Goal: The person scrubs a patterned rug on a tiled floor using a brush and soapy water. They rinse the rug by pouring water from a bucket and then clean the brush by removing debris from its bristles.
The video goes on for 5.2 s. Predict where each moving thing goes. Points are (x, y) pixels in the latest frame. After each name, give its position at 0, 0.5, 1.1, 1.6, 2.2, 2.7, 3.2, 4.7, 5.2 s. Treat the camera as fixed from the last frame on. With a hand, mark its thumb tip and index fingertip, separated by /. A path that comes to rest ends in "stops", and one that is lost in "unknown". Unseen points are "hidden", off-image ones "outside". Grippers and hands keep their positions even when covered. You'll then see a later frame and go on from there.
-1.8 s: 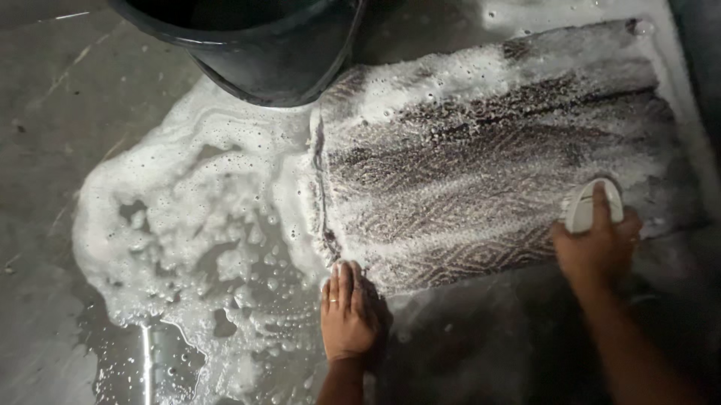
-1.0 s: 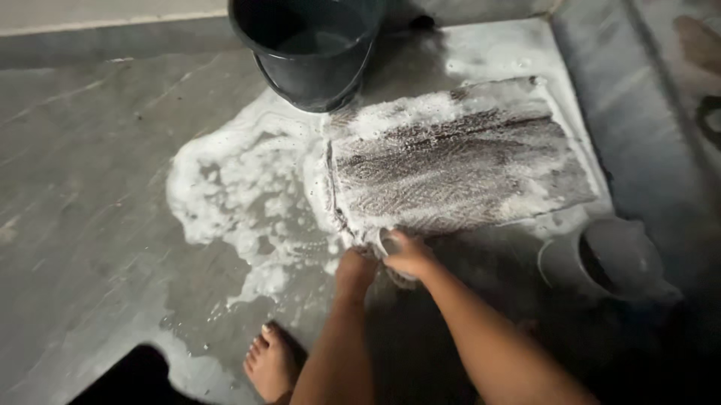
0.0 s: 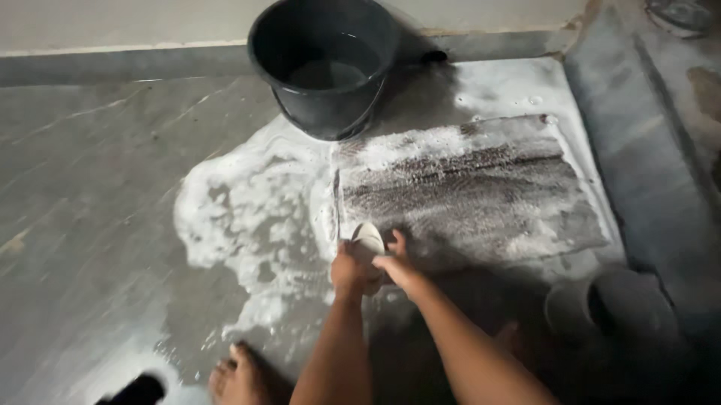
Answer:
white oval scrub brush: (367, 244) (363, 233) (312, 229) (297, 227) (350, 226) (328, 213) (359, 231) (412, 244) (414, 235)
left hand: (365, 257)/(349, 246) (380, 246)/(342, 220) (331, 238)/(303, 217) (317, 240)/(282, 218) (363, 241)/(331, 207) (333, 219)/(317, 200) (374, 243)/(339, 216) (422, 258)/(391, 231) (427, 251)/(395, 222)
right hand: (379, 261)/(399, 228) (397, 264)/(421, 224) (386, 265)/(422, 225) (381, 264)/(419, 224) (384, 258)/(419, 223) (381, 261)/(418, 225) (383, 261)/(410, 224) (438, 257)/(405, 206) (432, 245)/(405, 206)

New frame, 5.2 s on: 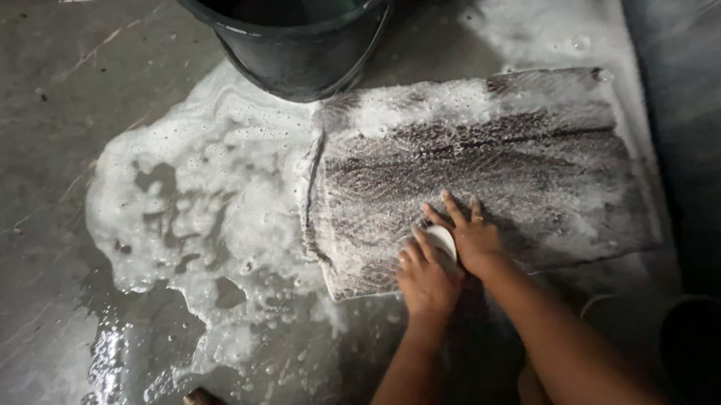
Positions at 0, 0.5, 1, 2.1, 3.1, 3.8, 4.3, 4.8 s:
white oval scrub brush: (438, 247) (346, 241) (321, 245) (383, 230) (364, 193) (375, 237) (293, 213) (375, 200)
left hand: (455, 270)/(412, 230) (372, 252)/(326, 229) (343, 260)/(290, 232) (392, 244)/(362, 214) (387, 207)/(342, 184) (401, 249)/(346, 220) (316, 224)/(271, 208) (389, 215)/(354, 182)
right hand: (458, 256)/(423, 204) (473, 281)/(426, 201) (475, 281)/(429, 203) (463, 285)/(460, 196) (467, 282)/(438, 198) (429, 277)/(421, 195) (416, 285)/(419, 195) (414, 281)/(420, 193)

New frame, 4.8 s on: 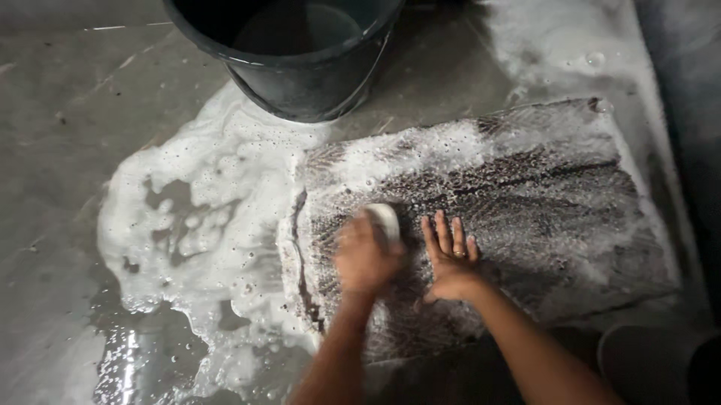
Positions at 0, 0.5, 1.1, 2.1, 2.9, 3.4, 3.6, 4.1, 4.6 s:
white oval scrub brush: (381, 227) (240, 270) (230, 262) (233, 262) (287, 236) (313, 252) (260, 250) (280, 253) (314, 241)
left hand: (395, 242)/(360, 208) (249, 253)/(213, 251) (257, 258)/(198, 253) (262, 261)/(198, 251) (314, 240)/(259, 222) (337, 268)/(288, 232) (285, 254)/(233, 238) (307, 258)/(250, 239) (340, 250)/(286, 225)
right hand: (420, 310)/(427, 220) (401, 283)/(422, 217) (305, 291)/(315, 288) (321, 255)/(301, 228) (339, 258)/(330, 229) (336, 255)/(330, 230) (335, 255)/(329, 230) (343, 257)/(330, 233) (349, 255)/(336, 235)

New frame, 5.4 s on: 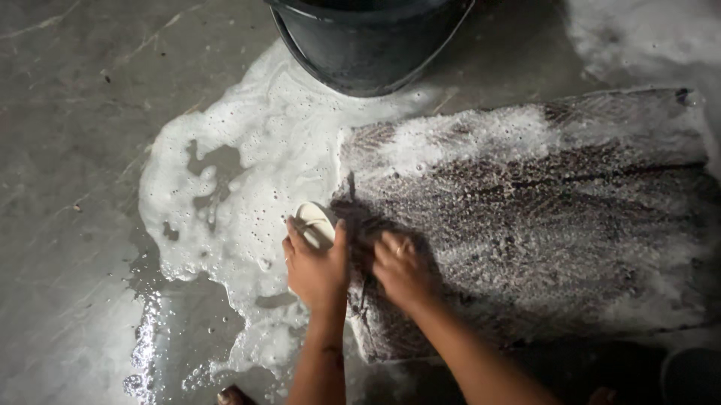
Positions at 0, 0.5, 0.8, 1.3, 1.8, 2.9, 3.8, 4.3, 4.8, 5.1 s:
white oval scrub brush: (314, 228) (339, 218) (383, 216) (409, 220) (373, 246) (392, 220) (420, 167) (460, 156) (316, 158) (459, 134)
left hand: (344, 224)/(287, 220) (358, 227)/(316, 200) (408, 229)/(358, 198) (424, 239)/(385, 203) (394, 258)/(344, 227) (417, 233)/(367, 195) (430, 184)/(401, 152) (481, 174)/(433, 135) (338, 160)/(292, 141) (475, 148)/(426, 111)
right hand: (382, 266)/(377, 262) (427, 261)/(439, 227) (424, 263)/(438, 231) (416, 260)/(438, 232) (424, 259)/(433, 230) (425, 263)/(437, 233) (467, 235)/(490, 196) (467, 233)/(486, 198) (463, 242)/(485, 203) (466, 241)/(488, 203)

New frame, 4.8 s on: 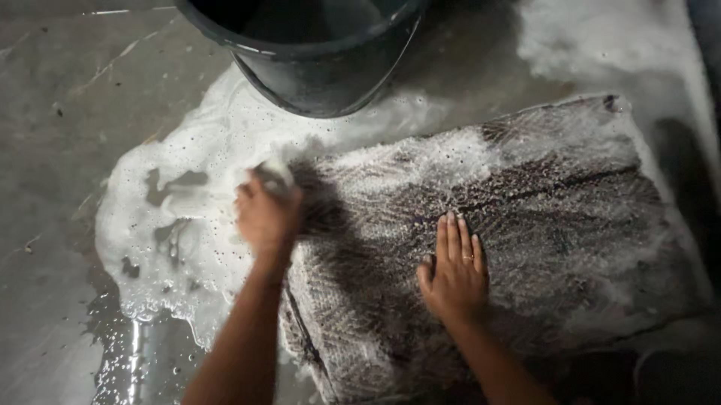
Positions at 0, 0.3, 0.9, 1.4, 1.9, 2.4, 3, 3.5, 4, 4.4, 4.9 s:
white oval scrub brush: (274, 185) (417, 151) (287, 180) (344, 208) (362, 167) (305, 184) (310, 199) (434, 141) (556, 132) (342, 179) (326, 216)
left hand: (296, 185)/(248, 168) (434, 164)/(383, 130) (315, 176)/(274, 169) (297, 232)/(281, 204) (292, 244)/(279, 215) (300, 241)/(288, 217) (302, 239)/(291, 211) (299, 240)/(289, 209) (297, 240)/(288, 210) (301, 241)/(286, 224) (303, 237)/(291, 212)
right hand: (427, 260)/(446, 219) (430, 260)/(448, 220) (424, 268)/(438, 229) (331, 247)/(342, 187) (371, 216)/(355, 173) (322, 230)/(293, 180) (323, 201)/(322, 185) (412, 160)/(433, 136) (504, 159)/(525, 117) (343, 207)/(318, 170) (347, 244)/(333, 211)

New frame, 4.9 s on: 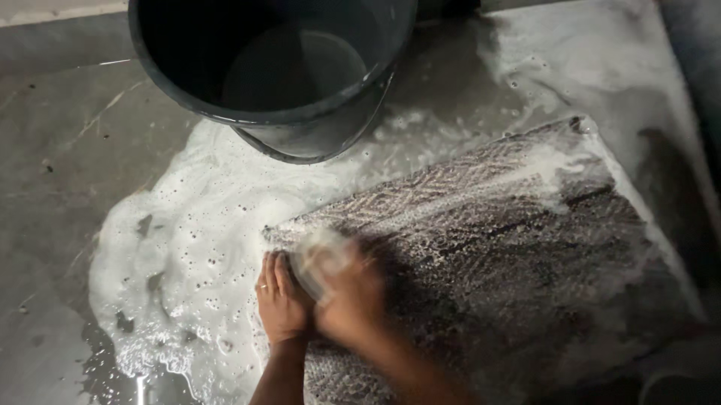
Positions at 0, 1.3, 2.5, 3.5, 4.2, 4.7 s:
white oval scrub brush: (319, 260) (336, 324) (319, 266) (527, 158) (436, 186) (479, 172)
right hand: (341, 286)/(325, 254) (356, 320)/(350, 297) (341, 280)/(329, 251) (509, 196)/(505, 150) (423, 226)/(415, 180) (471, 207)/(468, 157)

